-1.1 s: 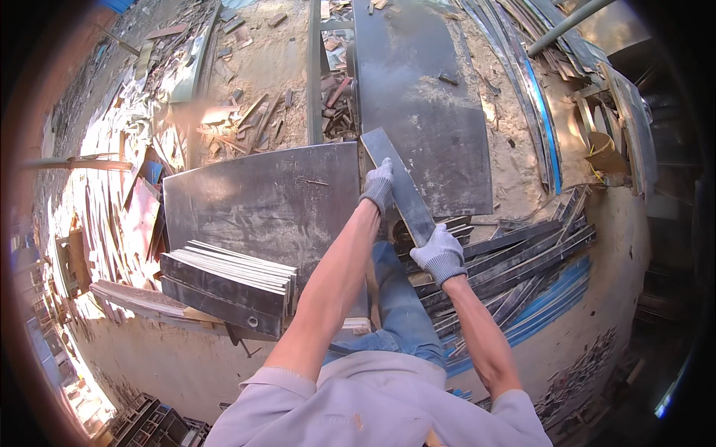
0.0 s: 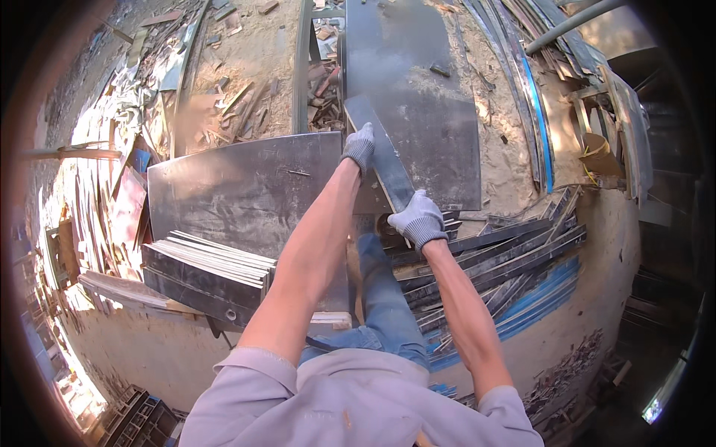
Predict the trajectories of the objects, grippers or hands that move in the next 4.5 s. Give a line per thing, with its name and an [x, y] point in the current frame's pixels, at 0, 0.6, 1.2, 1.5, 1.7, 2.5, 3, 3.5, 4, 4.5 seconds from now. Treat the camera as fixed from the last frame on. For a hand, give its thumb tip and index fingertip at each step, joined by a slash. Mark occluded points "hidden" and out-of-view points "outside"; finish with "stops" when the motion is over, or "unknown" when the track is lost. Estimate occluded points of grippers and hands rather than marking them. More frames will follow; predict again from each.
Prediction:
small bunch of dark plywood strips: [383, 156] [402, 199] [390, 168] [385, 162] [387, 162] [379, 185] [322, 259] [275, 307] [210, 286] [197, 243]
left hand: [369, 121]/[370, 137] [382, 153]/[398, 158] [376, 138]/[380, 156] [369, 133]/[376, 150] [376, 135]/[374, 149] [352, 151]/[381, 154] [251, 264]/[314, 219] [179, 290]/[194, 270] [183, 317]/[189, 300] [181, 285]/[193, 283]
right hand: [400, 218]/[422, 202] [422, 249]/[404, 244] [407, 234]/[430, 216] [402, 229]/[427, 211] [402, 227]/[427, 210] [392, 287]/[396, 247] [366, 337]/[380, 306] [354, 341]/[362, 318] [275, 325]/[269, 289] [246, 292]/[239, 241]

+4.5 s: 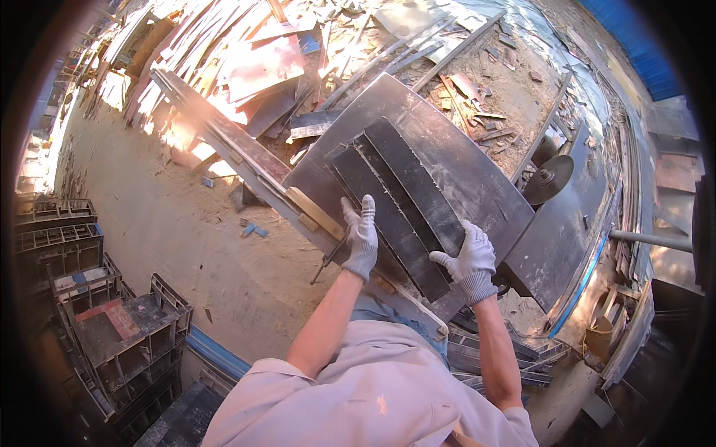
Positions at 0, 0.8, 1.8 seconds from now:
left hand: [367, 198]/[342, 199] [305, 111]/[311, 122] [367, 137]/[371, 164]
right hand: [430, 259]/[466, 222] [477, 280]/[456, 273] [452, 268]/[433, 261]

